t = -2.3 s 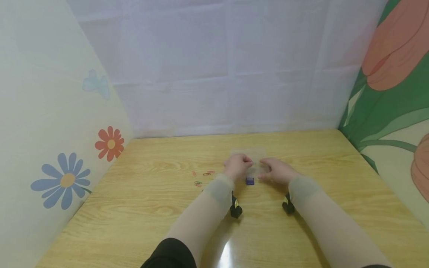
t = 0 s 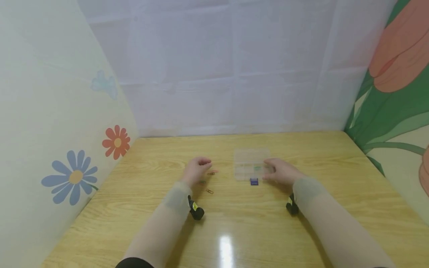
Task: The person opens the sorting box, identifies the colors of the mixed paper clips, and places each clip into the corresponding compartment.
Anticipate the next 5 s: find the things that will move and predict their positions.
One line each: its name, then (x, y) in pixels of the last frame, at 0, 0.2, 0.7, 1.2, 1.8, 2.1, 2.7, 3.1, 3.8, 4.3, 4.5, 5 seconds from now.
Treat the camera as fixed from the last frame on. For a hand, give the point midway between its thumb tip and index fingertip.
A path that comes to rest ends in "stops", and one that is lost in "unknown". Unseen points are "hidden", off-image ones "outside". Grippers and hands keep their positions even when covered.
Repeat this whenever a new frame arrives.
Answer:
pink paper clip: hidden hidden hidden hidden (203, 172) (203, 172) (204, 171) (210, 165) (232, 162) (242, 163) (245, 164) (248, 164)
left hand: (204, 163) (198, 164) (192, 173) (193, 173) (194, 173) (195, 173) (196, 172) (203, 167) (223, 163) (234, 164) (236, 164) (240, 164)

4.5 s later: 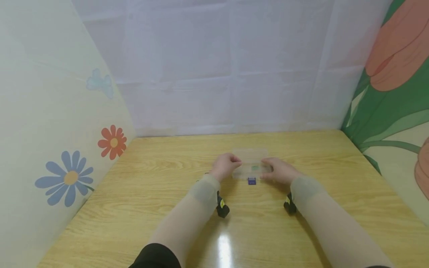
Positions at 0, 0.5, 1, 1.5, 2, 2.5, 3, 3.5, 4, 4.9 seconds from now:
left hand: (234, 163) (237, 164) (239, 163) (239, 164) (234, 163) (225, 163) (213, 164) (202, 168) (201, 173) (201, 175)

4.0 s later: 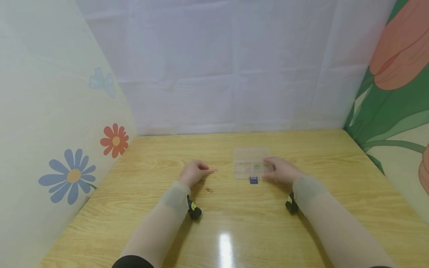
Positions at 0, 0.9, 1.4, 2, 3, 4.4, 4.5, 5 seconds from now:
red paper clip: (210, 172) (211, 172) (211, 171) (213, 167) (228, 161) (239, 163) (239, 163) (236, 168)
left hand: (203, 172) (203, 173) (203, 173) (204, 169) (218, 162) (230, 163) stops

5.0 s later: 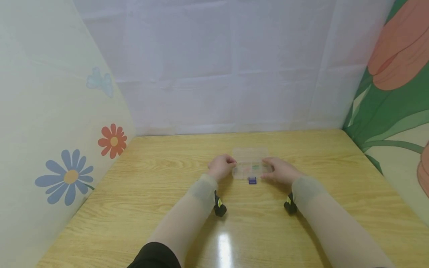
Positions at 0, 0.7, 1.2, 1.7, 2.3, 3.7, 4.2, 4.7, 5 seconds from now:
pink paper clip: (214, 170) (214, 170) (214, 170) (214, 170) (215, 170) (227, 163) (238, 162) (244, 163) (246, 164)
left hand: (229, 164) (213, 164) (205, 168) (207, 170) (206, 172) (218, 164) (230, 164) (237, 165) (239, 165)

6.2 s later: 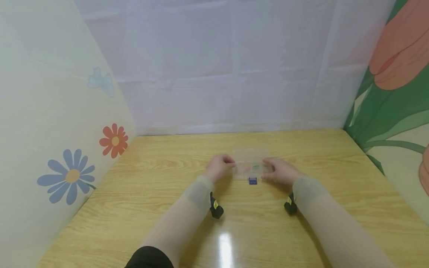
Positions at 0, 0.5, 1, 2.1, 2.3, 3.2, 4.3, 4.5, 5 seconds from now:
pink paper clip: hidden hidden hidden (200, 184) (200, 184) (223, 171) (244, 162) (246, 163) (249, 165)
left hand: (227, 164) (208, 165) (194, 172) (193, 183) (193, 183) (215, 170) (236, 162) (238, 162) (242, 164)

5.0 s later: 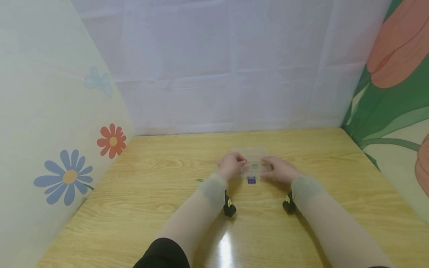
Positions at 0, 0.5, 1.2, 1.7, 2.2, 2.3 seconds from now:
left hand: (240, 163) (239, 162) (230, 161) (218, 157) (209, 159) (208, 159)

